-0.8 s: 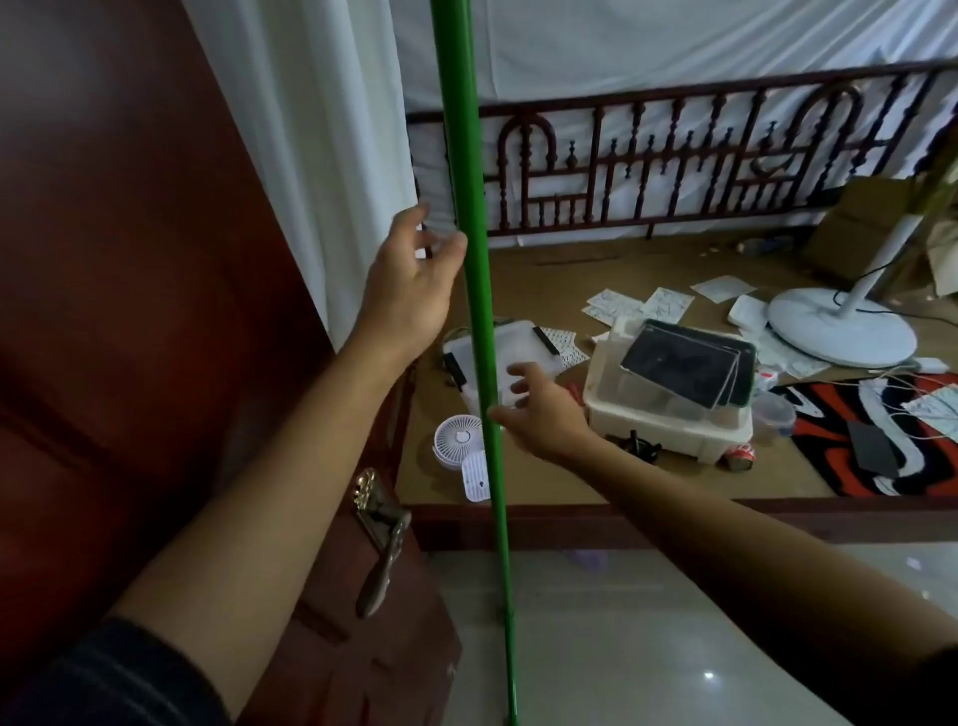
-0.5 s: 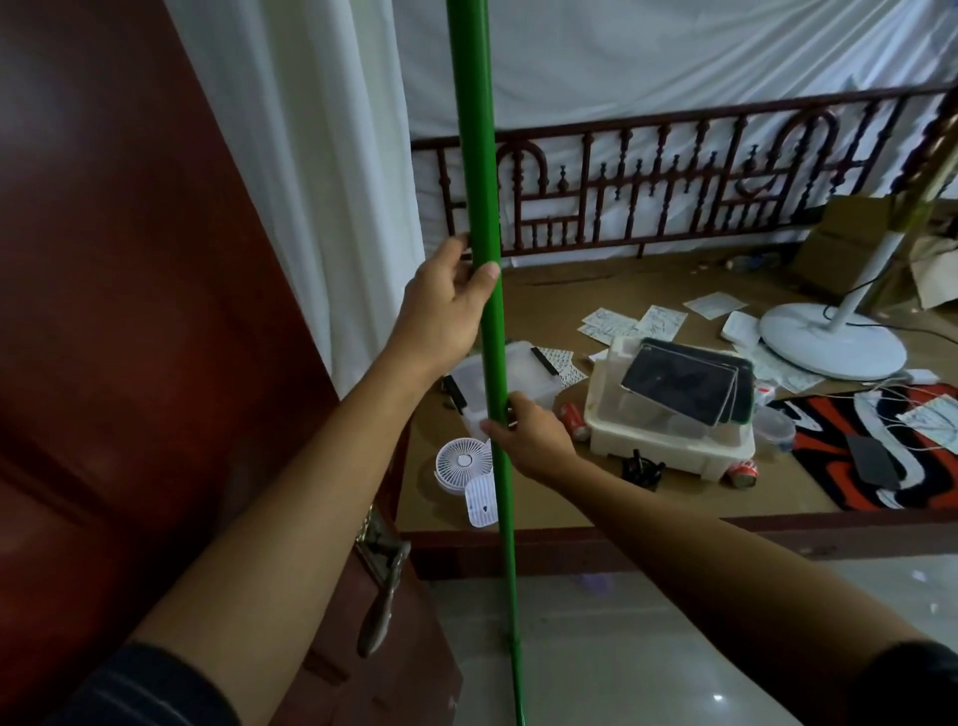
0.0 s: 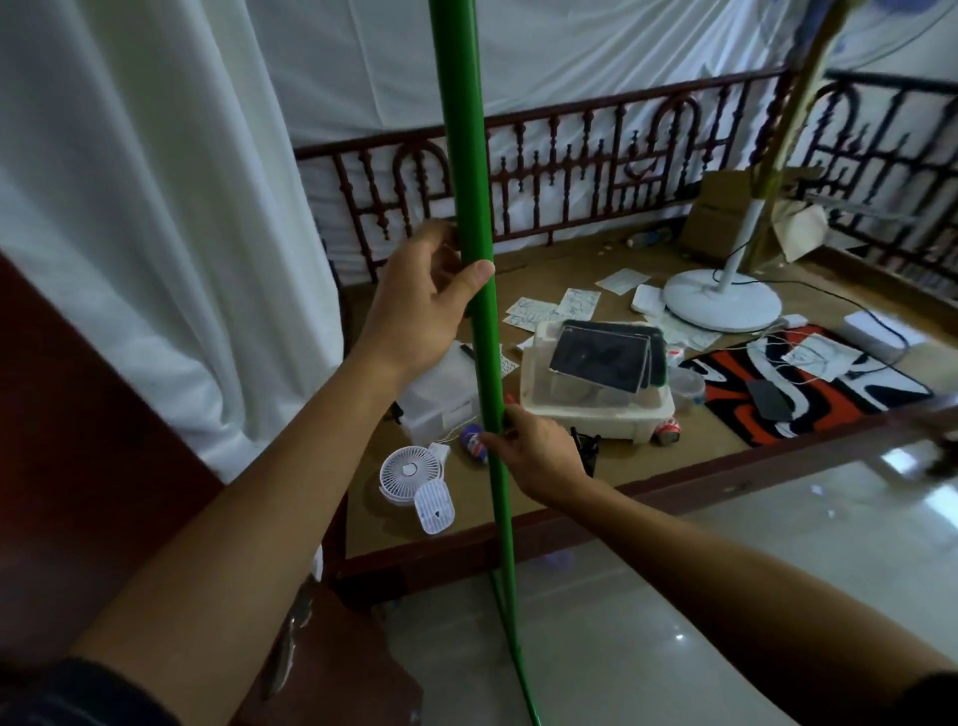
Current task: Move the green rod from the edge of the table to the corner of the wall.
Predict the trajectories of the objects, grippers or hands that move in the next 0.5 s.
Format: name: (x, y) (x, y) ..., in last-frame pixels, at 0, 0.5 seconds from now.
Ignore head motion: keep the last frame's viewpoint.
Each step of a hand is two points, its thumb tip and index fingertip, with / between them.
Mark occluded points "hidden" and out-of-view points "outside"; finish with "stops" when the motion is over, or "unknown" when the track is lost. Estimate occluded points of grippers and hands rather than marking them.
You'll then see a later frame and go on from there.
green pipe rack with T-shaped feet: (488, 359) (698, 340)
left hand: (488, 255)/(479, 242) (780, 250)/(769, 232)
right hand: (482, 431)/(493, 428) (667, 428)/(670, 433)

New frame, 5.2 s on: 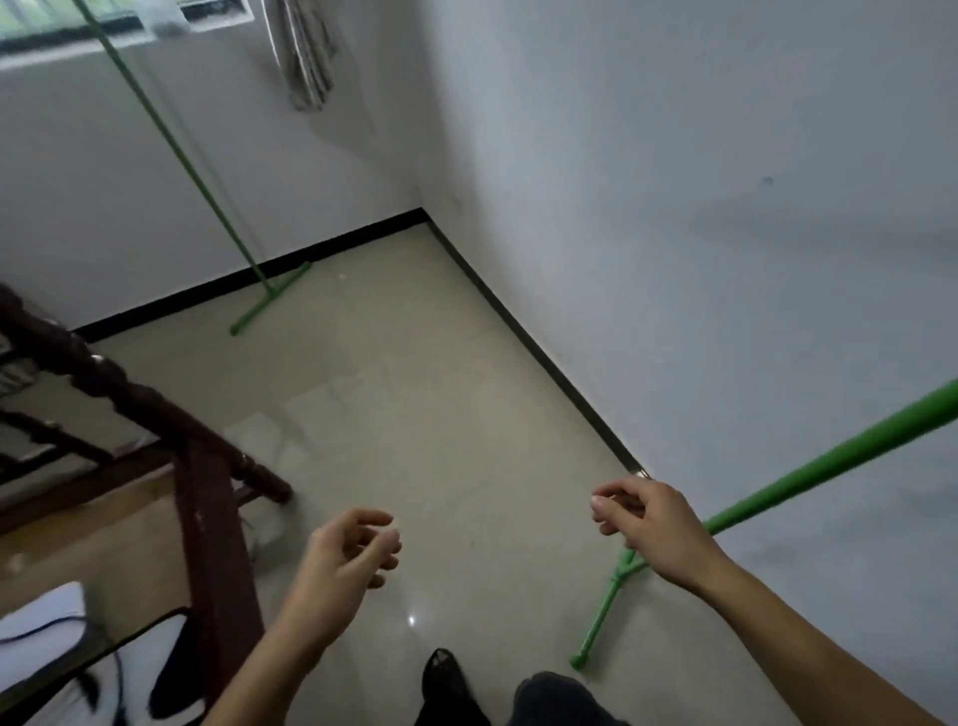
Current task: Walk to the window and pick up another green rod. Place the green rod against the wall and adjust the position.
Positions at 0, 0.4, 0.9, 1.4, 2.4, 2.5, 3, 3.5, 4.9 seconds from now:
green pipe rack with T-shaped feet: (808, 476) (808, 476) (808, 476) (808, 476) (808, 476) (808, 476) outside outside outside
left hand: (391, 535)/(393, 526) (181, 552)/(187, 549) (191, 295)/(192, 293) (139, 221)/(141, 219) (29, 14)/(30, 11) outside outside outside outside
right hand: (592, 501)/(591, 503) (423, 415)/(420, 416) (342, 224)/(338, 226) (250, 156)/(247, 156) (127, 66)/(128, 66) (115, 58)/(119, 56) (89, 31)/(106, 45) (159, 27)/(162, 27) outside

